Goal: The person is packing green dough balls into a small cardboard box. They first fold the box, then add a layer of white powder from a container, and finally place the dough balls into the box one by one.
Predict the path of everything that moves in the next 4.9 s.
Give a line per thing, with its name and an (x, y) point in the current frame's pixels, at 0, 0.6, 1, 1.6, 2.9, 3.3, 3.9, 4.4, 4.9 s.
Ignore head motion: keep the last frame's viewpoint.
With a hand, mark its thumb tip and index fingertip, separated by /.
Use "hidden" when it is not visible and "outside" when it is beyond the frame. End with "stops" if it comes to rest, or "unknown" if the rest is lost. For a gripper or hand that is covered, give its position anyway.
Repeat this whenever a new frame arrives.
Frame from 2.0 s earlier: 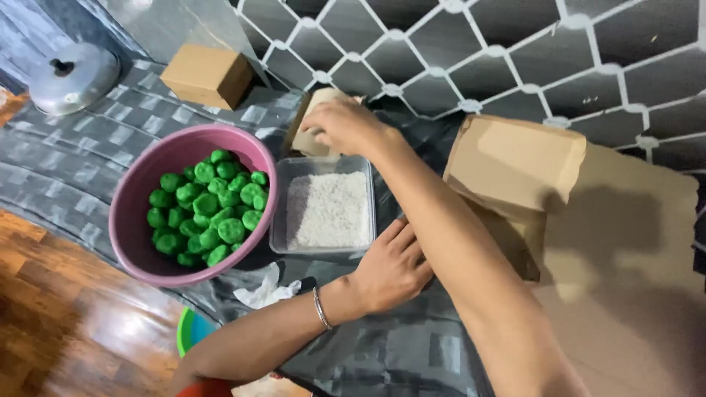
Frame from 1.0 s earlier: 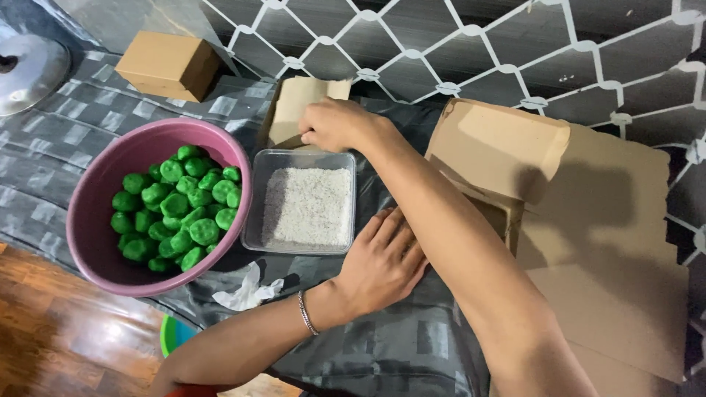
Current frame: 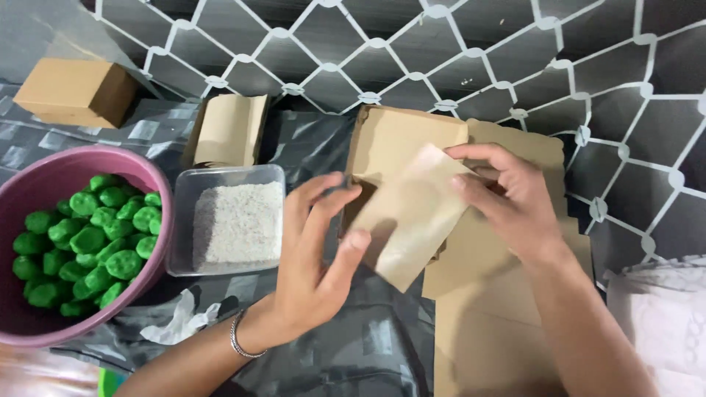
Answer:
brown paper liner sheet: (410, 216) (408, 225) (425, 217) (413, 206) (400, 217) (398, 223) (388, 220) (384, 221) (374, 221)
open cardboard box with hinged lid: (395, 171) (395, 171) (395, 171) (395, 171) (395, 171) (395, 171) (406, 188) (401, 185) (396, 186)
left hand: (356, 232)/(356, 192) (375, 209)/(377, 186) (387, 224)/(389, 210) (373, 234)/(379, 173) (357, 218)/(359, 183) (378, 244)/(361, 213) (359, 263)/(355, 246) (352, 257)/(353, 249) (342, 252)/(346, 249)
right hand: (453, 180)/(448, 159) (431, 245)/(451, 168) (481, 205)/(501, 154) (470, 235)/(464, 196) (434, 229)/(427, 195) (429, 223)/(415, 204) (413, 230)/(406, 226) (428, 237)/(426, 249) (394, 241)/(385, 235)

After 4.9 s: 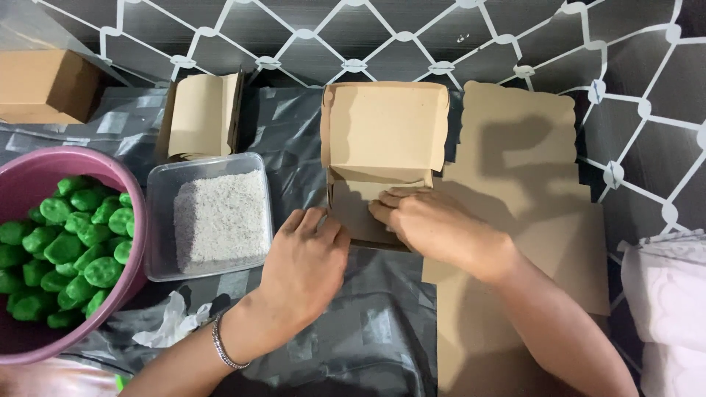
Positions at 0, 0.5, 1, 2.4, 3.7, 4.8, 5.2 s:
brown paper liner sheet: (366, 206) (381, 209) (376, 211) (414, 210) (403, 213) stops
open cardboard box with hinged lid: (383, 172) (388, 173) (380, 171) (406, 171) (391, 173) (382, 175) (381, 174)
left hand: (333, 242)/(338, 238) (335, 246)/(339, 244) (343, 242)/(343, 236) (386, 235)/(415, 223) (355, 224)/(407, 214) (345, 228)/(381, 218) (351, 223)/(386, 205)
right hand: (389, 227)/(379, 219) (368, 223)/(343, 219) (410, 177)/(397, 185) (441, 196)/(472, 207) (437, 194)/(474, 215) (429, 190)/(458, 208) (429, 193)/(458, 214)

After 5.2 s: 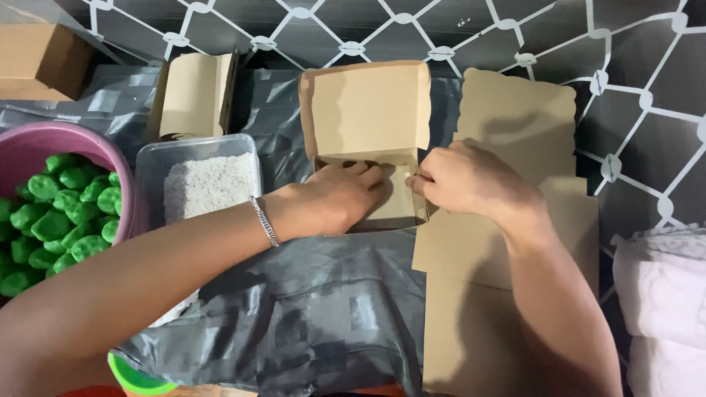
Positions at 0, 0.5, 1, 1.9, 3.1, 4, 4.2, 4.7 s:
brown paper liner sheet: (390, 198) (390, 199) (388, 198) (396, 197) (400, 198) (386, 194) (366, 191) (366, 190)
left hand: (342, 209)/(379, 191) (356, 219)/(395, 202) (339, 221)/(389, 205) (356, 214)/(394, 200) (356, 212)/(403, 208) (381, 243)/(356, 225) (342, 256)/(329, 229) (327, 243)/(321, 230)
right hand: (421, 179)/(448, 201) (425, 178)/(449, 205) (425, 182)/(444, 203) (428, 178)/(455, 199) (427, 179)/(456, 194) (424, 157)/(430, 165) (383, 232)/(395, 222) (369, 231)/(383, 232)

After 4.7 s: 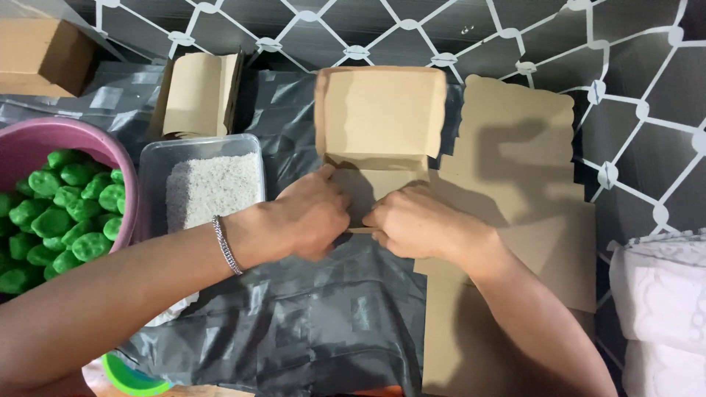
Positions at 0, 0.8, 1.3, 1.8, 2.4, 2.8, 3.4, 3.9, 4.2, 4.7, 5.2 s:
brown paper liner sheet: (368, 192) (368, 192) (366, 199) (367, 196) (369, 193) (370, 193) (344, 211) stops
green dough ball: hidden hidden hidden hidden hidden hidden hidden hidden hidden (81, 250) (104, 233)
left hand: (329, 244)/(324, 231) (314, 222)/(331, 202) (320, 207)/(331, 203) (314, 222)/(325, 207) (328, 234)/(324, 219) (335, 234)/(342, 214) (306, 364)/(310, 300) (271, 383)/(269, 330) (87, 236)/(72, 231) (100, 261)/(94, 236) (113, 248)/(94, 245)
right hand: (372, 232)/(386, 234) (375, 232)/(400, 238) (373, 193)/(344, 175) (394, 194)/(392, 196) (390, 234)/(405, 235) (377, 216)/(405, 219) (354, 318)/(360, 301) outside (167, 286)/(173, 287) (108, 233)/(106, 233) (101, 248)/(98, 230)

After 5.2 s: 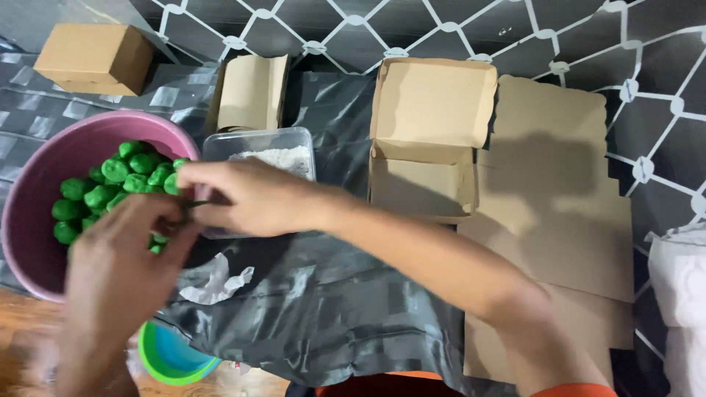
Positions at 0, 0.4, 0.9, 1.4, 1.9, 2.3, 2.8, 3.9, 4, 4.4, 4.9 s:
green dough ball: (188, 208) (379, 173) (389, 172) (384, 170) (382, 164) (379, 163) (382, 168) stops
green dough ball: hidden hidden hidden hidden hidden hidden hidden (142, 150) (129, 144) (332, 148) (413, 169)
left hand: (192, 223)/(178, 219) (362, 194)/(347, 194) (370, 211)/(372, 203) (371, 209)/(371, 204) (373, 212)/(374, 206) (368, 212)/(372, 194) (152, 186)/(153, 189) (142, 181)/(135, 147) (151, 172)/(134, 139) (315, 160)/(314, 144) (374, 166)/(375, 146)
right hand: (190, 219)/(185, 204) (381, 186)/(382, 173) (383, 178)/(388, 161) (395, 179)/(392, 166) (384, 170)/(397, 161) (379, 170)/(396, 168) (199, 195)/(183, 189) (180, 188)/(144, 172) (196, 169)/(142, 158) (325, 165)/(319, 144) (417, 168)/(411, 155)

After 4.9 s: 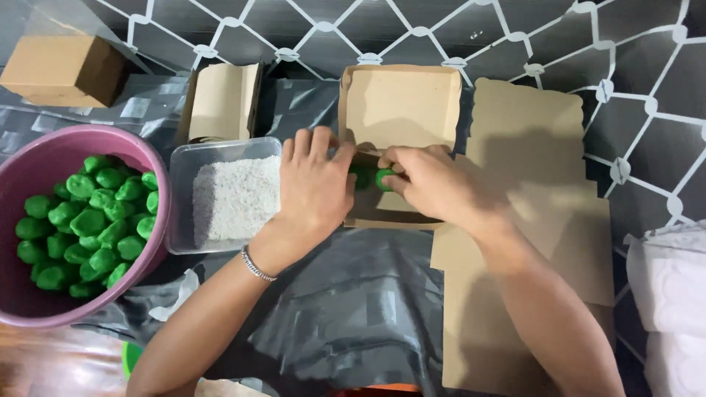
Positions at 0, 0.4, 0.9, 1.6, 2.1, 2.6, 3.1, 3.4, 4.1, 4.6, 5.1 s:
green dough ball: hidden hidden hidden hidden hidden hidden hidden hidden (148, 148) (376, 178) (398, 181)
left hand: (347, 176)/(347, 156) (347, 178)/(348, 147) (346, 176)/(345, 151) (346, 175)/(344, 150) (345, 174)/(344, 149) (340, 174)/(340, 151) (112, 153)/(132, 150) (114, 172)/(77, 163) (147, 165)/(132, 141) (377, 186)/(379, 165) (365, 176)/(369, 172)
right hand: (387, 178)/(383, 165) (378, 175)/(385, 177) (387, 187)/(401, 184) (392, 183)/(389, 161) (386, 182)/(386, 166) (390, 179)/(393, 178) (185, 214)/(174, 210) (133, 208)/(119, 214) (158, 168)/(153, 130) (378, 192)/(370, 162) (405, 195)/(410, 183)

